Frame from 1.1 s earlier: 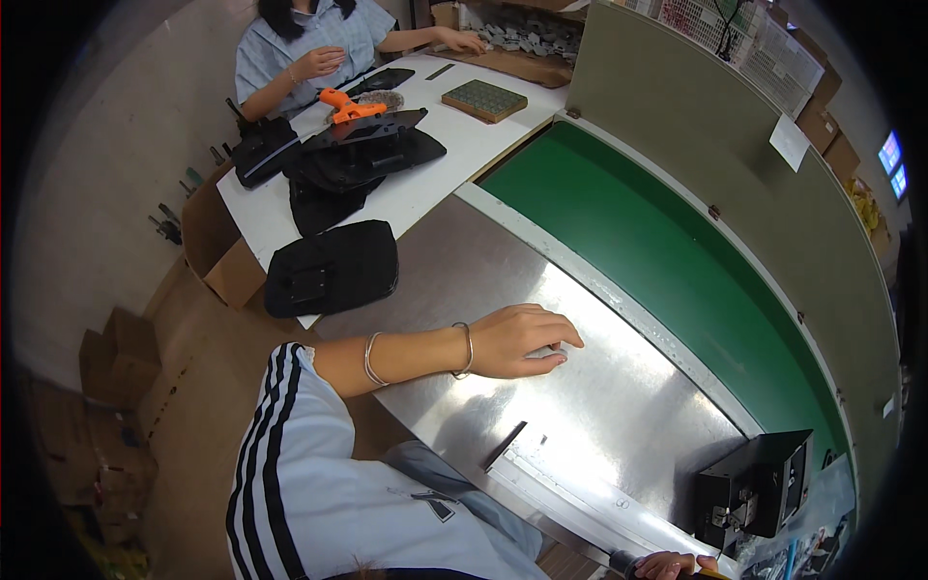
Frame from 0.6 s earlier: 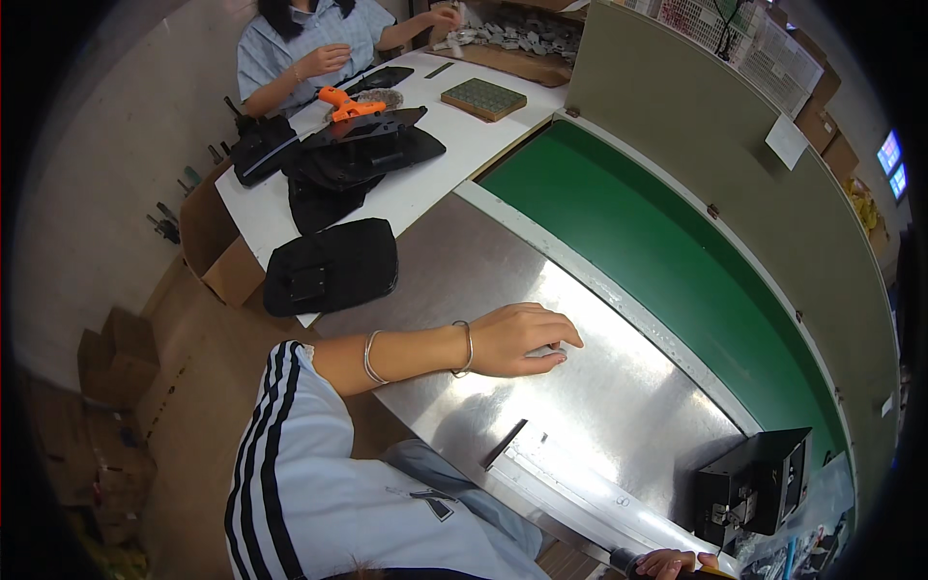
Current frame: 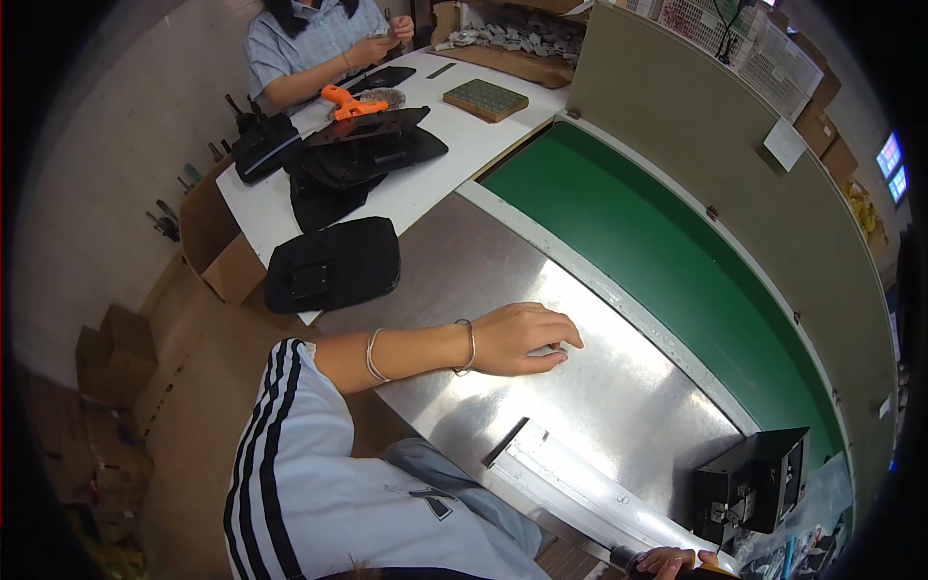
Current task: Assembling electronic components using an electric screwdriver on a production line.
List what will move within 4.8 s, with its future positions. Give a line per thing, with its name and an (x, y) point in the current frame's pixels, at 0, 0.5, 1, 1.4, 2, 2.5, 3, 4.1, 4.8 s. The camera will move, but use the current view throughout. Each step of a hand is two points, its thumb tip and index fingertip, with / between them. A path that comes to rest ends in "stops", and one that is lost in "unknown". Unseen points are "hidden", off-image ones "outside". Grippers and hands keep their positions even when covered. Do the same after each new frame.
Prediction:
black oval plate with white module: (384, 80) (384, 80) (384, 80) (384, 80) (384, 80) (384, 80) (384, 80) (384, 80) (445, 165)
right hand: (677, 561)/(705, 556) (679, 558)/(705, 553) (689, 560)/(681, 564) (684, 559)/(709, 552) (680, 558)/(707, 550) (682, 557)/(710, 550) (682, 559)/(708, 552) (680, 555)/(704, 554) (676, 554)/(709, 543)

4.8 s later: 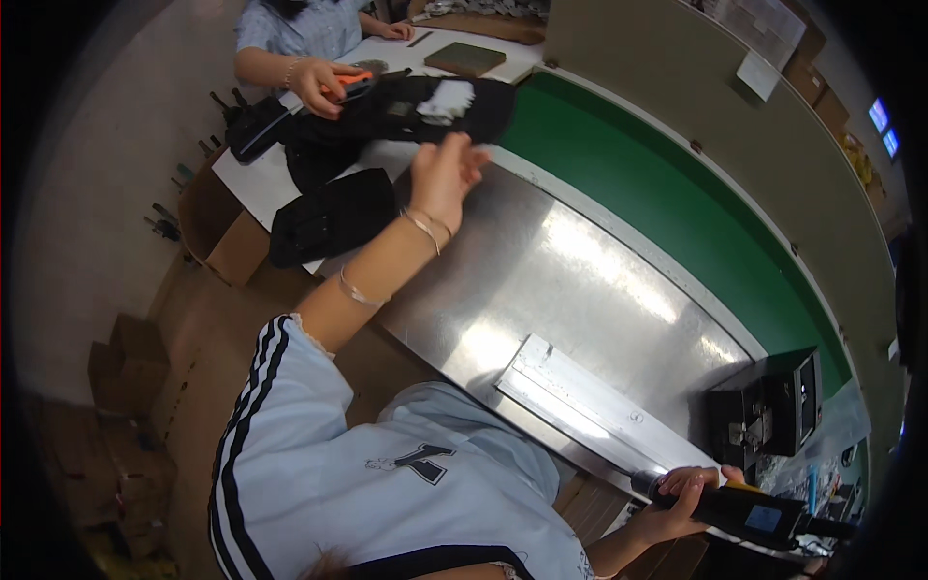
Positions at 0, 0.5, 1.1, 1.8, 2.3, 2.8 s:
black and yellow electric screwdriver: (734, 510) (746, 543) (841, 459) (836, 438) (808, 343) (797, 333)
black oval plate with white module: (426, 110) (624, 293) (689, 363) (670, 331) (662, 325) (658, 325)
left hand: (461, 134)/(457, 142) (639, 333)/(640, 339) (686, 337)/(694, 335) (662, 367)/(676, 346) stops
right hand: (698, 473)/(730, 462) (729, 501)/(768, 487) (832, 428)/(846, 426) (823, 411)/(842, 397) (788, 313)/(807, 307) (768, 310)/(786, 297)

